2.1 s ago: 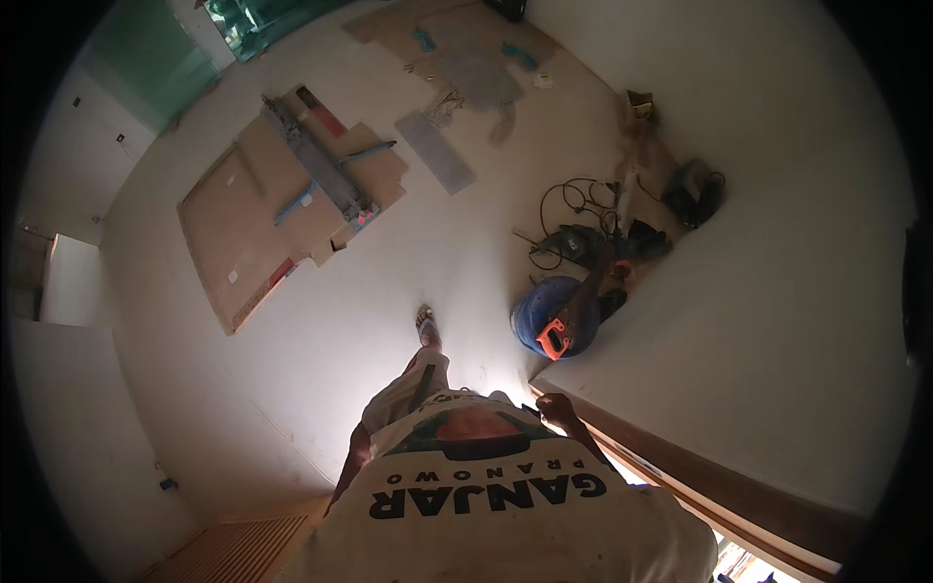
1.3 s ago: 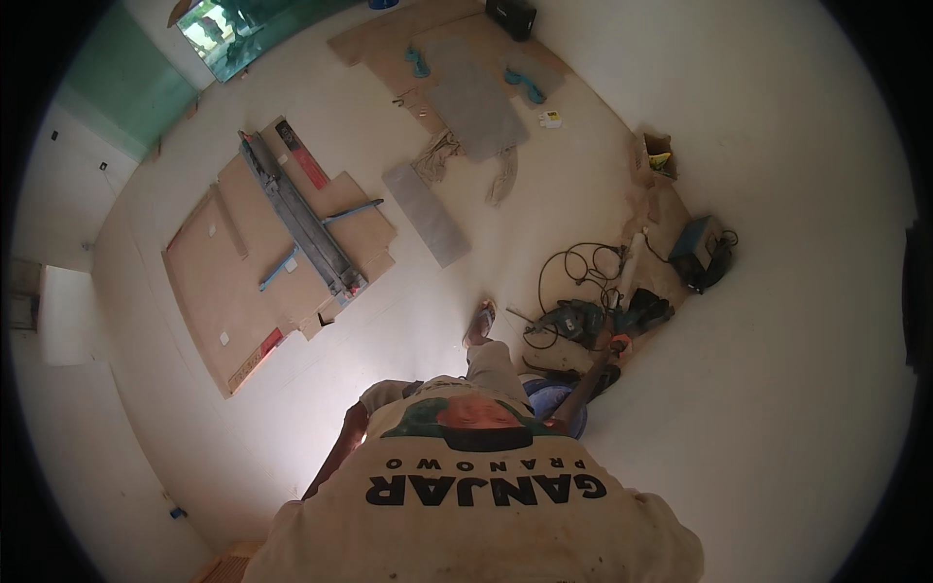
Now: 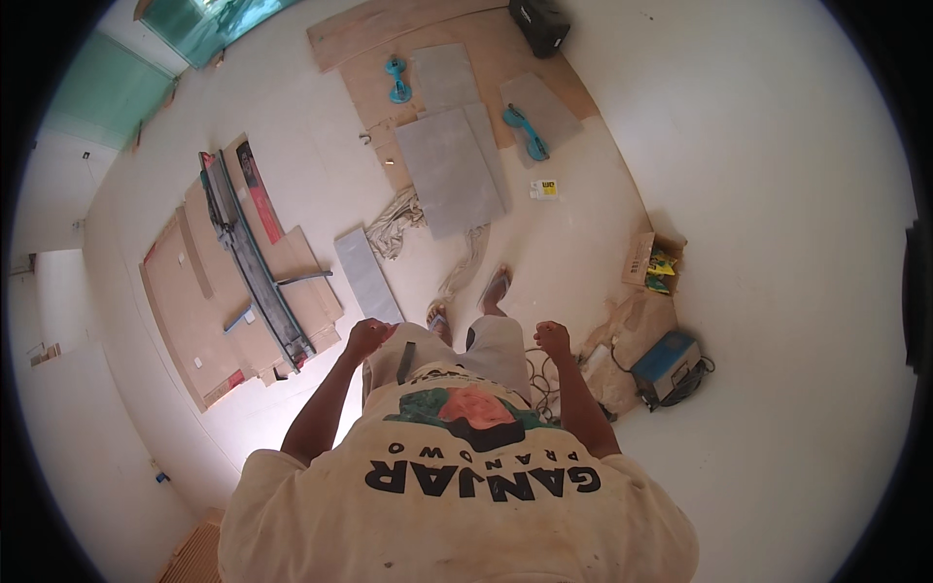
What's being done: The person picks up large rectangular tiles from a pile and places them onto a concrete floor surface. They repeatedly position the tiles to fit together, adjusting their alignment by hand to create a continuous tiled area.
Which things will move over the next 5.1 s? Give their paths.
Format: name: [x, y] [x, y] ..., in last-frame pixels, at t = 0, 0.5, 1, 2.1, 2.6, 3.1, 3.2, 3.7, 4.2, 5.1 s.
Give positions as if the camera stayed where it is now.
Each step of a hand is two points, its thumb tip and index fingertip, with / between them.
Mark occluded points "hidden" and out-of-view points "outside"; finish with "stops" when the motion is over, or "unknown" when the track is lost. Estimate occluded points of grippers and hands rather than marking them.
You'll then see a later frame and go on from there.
large gray rectangular tile: [449, 171] [449, 171] [454, 157] [459, 158] [461, 157] [458, 162] [458, 161] [465, 194] [482, 255] [535, 245]
large gray rectangular tile: [459, 168] [459, 168] [463, 155] [464, 161] [465, 160] [461, 166] [461, 165] [470, 201] [490, 261] [541, 250]
left hand: [387, 326]/[386, 332] [439, 213]/[431, 215] [430, 176]/[414, 182] [438, 174]/[423, 176] [440, 180]/[423, 180] [434, 176]/[427, 183] [435, 173]/[426, 179] [430, 203]/[418, 213] [446, 273]/[442, 282] [494, 269]/[491, 267]
right hand: [539, 325]/[536, 328] [535, 213]/[535, 217] [502, 176]/[507, 173] [501, 178]/[511, 172] [501, 174]/[508, 176] [499, 173]/[506, 174] [500, 171]/[509, 171] [518, 182]/[530, 188] [540, 224]/[554, 228] [590, 222]/[597, 228]

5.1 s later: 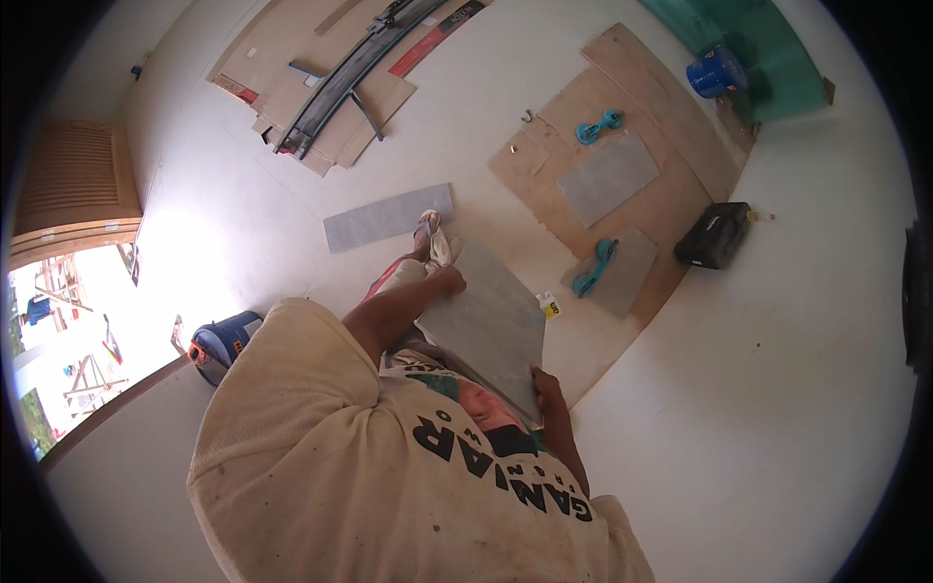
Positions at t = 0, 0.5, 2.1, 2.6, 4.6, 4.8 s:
large gray rectangular tile: [488, 324] [487, 328] [262, 250] [203, 245] [118, 345] [120, 358]
large gray rectangular tile: [485, 331] hidden hidden hidden [118, 342] [119, 355]
left hand: [447, 296]/[448, 291] [444, 304]/[451, 300] [252, 282]/[256, 282] [202, 287]/[207, 288] [129, 358]/[136, 359] [133, 371]/[139, 368]
right hand: [533, 365]/[532, 373] [532, 385]/[530, 396] [295, 207]/[313, 209] [203, 200]/[218, 190] [101, 326]/[104, 315] [102, 347]/[103, 337]

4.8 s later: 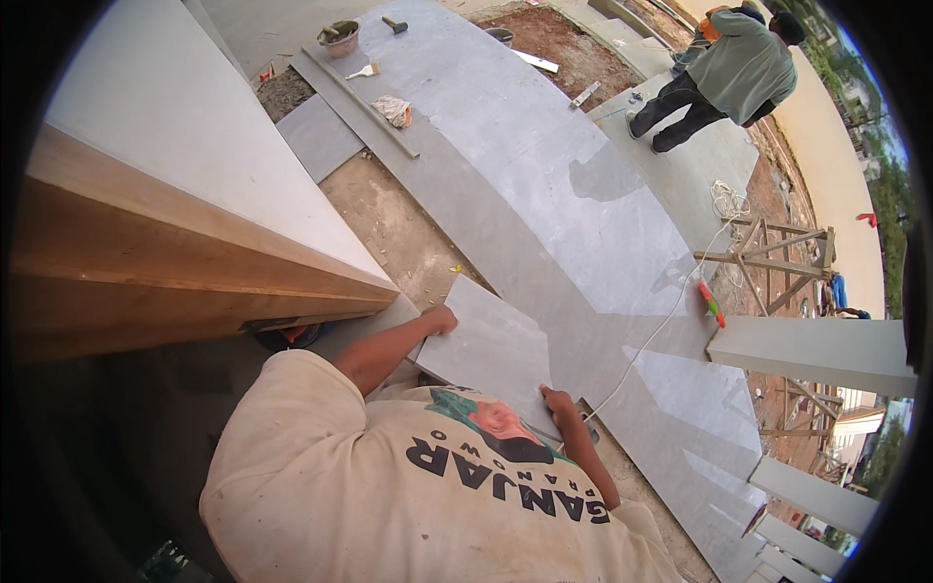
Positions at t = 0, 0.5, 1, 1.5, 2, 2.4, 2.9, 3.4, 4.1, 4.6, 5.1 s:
large gray rectangular tile: [491, 350] [511, 248] [499, 151] [458, 112] [433, 113] [431, 120] stops
large gray rectangular tile: [488, 356] [511, 257] [500, 162] [460, 121] [434, 120] [431, 128] [429, 137] [426, 138] [426, 138] [428, 136] [430, 131]
left hand: [454, 320]/[444, 320] [469, 233]/[457, 243] [465, 154]/[453, 168] [429, 118]/[418, 131] [409, 123]/[398, 131] [411, 136]/[398, 143] [413, 148]/[400, 156] [411, 152]/[406, 158] [410, 152]/[408, 156] [411, 153]/[407, 157] [407, 144]/[406, 151]
right hand: [542, 384]/[544, 397] [567, 264]/[572, 280] [554, 154]/[565, 168] [500, 101]/[511, 110] [465, 105]/[474, 110] [465, 115]/[472, 118] [464, 127]/[470, 128] [465, 133]/[469, 134] [465, 133]/[473, 132] [467, 133]/[471, 134] [464, 124]/[469, 127]

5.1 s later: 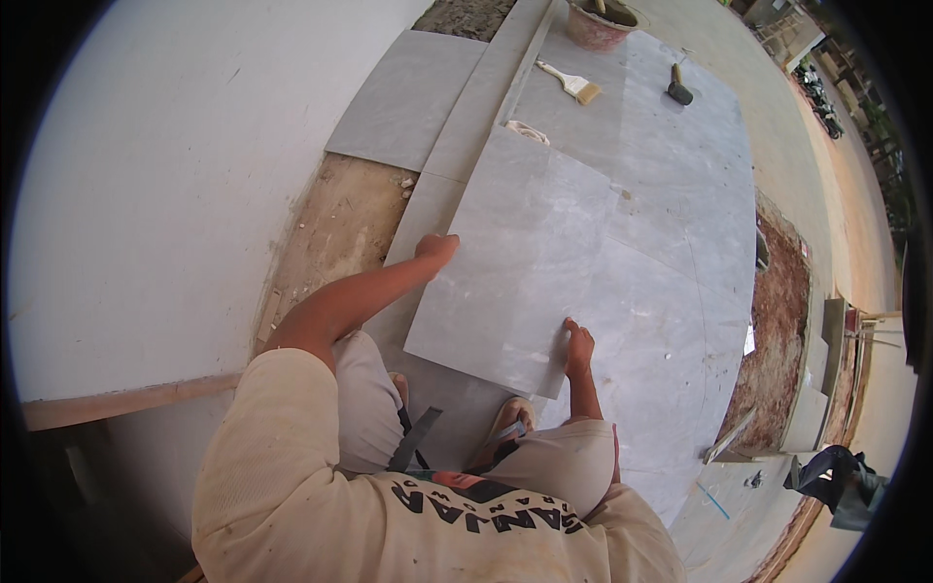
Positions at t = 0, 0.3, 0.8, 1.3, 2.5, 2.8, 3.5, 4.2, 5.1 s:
large gray rectangular tile: [518, 258] [518, 257] [569, 190] [586, 90] [398, 105] [350, 189] [352, 268] [348, 277] [341, 281]
left hand: [452, 243]/[443, 250] [450, 230]/[447, 242] [466, 164]/[470, 174] [370, 86]/[386, 100] [142, 118]/[172, 117] [191, 145]/[211, 154] [287, 236]/[282, 257] [294, 261]/[294, 274] [290, 267]/[290, 277]
right hand: [567, 321]/[568, 334] [581, 316]/[578, 332] [648, 288]/[643, 309] [665, 257]/[656, 272] [612, 285]/[591, 303] [567, 279]/[554, 298] [462, 307]/[459, 323] [418, 303]/[417, 317] [402, 303]/[402, 315]

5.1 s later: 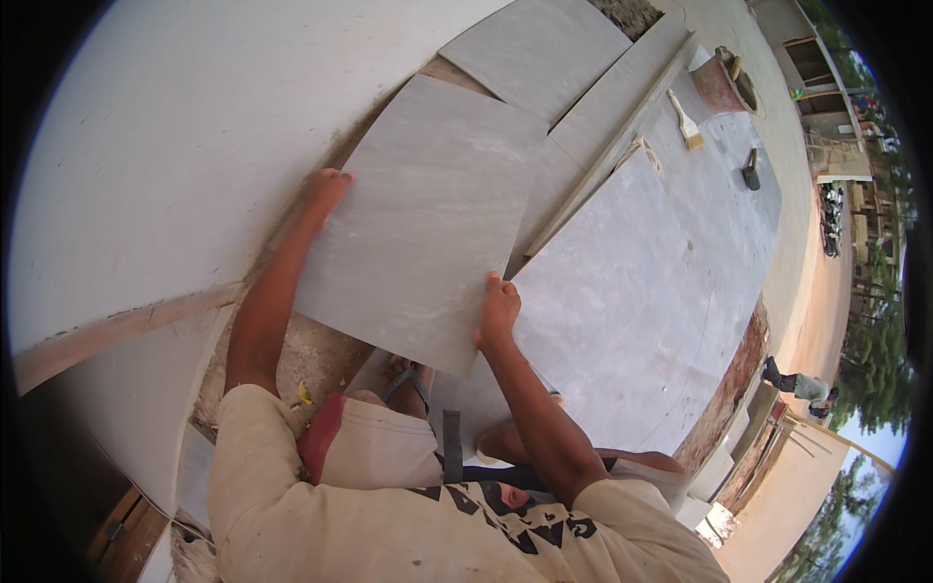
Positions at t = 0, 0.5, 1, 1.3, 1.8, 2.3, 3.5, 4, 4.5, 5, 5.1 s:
large gray rectangular tile: [423, 219] [405, 221] [408, 223] [402, 223] [404, 221] [395, 219] [403, 198] [402, 199] [398, 201] [390, 203] [388, 204]
left hand: [353, 175]/[345, 186] [340, 175]/[323, 171] [302, 295]/[306, 293] [303, 297]/[315, 291] [302, 295]/[317, 292] [298, 293]/[315, 292] [290, 265]/[303, 271] stops
right hand: [495, 274]/[488, 287] [480, 275]/[469, 289] [473, 278]/[463, 292] [462, 280]/[451, 291] [478, 235]/[472, 243] [481, 226]/[475, 227] [475, 220]/[470, 222] [474, 222]/[467, 224] [477, 230]/[471, 228] stops

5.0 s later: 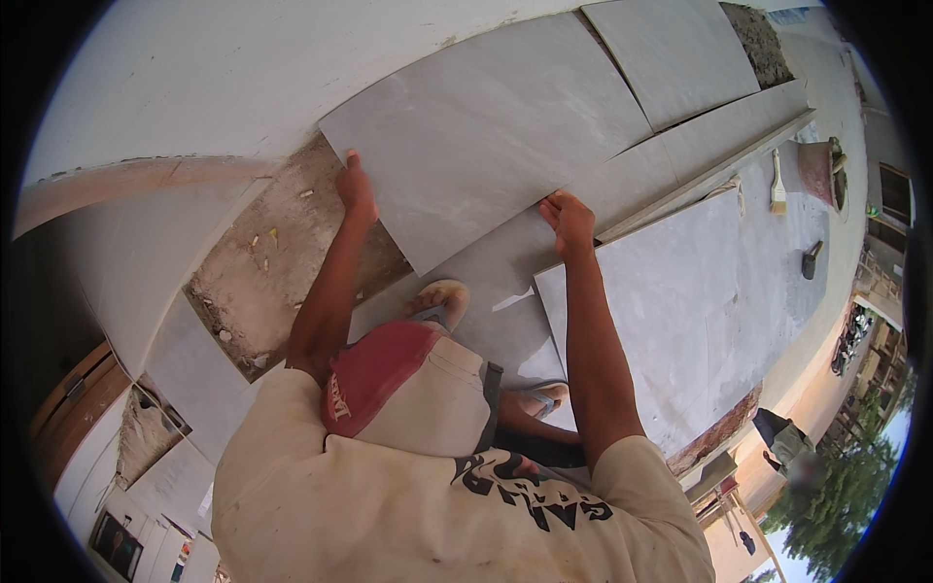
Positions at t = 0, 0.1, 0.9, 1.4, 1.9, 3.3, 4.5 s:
right hand: [559, 195]/[552, 191] [558, 194]/[552, 191] [555, 195]/[550, 192] [545, 200]/[542, 195] [538, 200]/[536, 198] [629, 104]/[636, 107] [637, 101]/[638, 105]

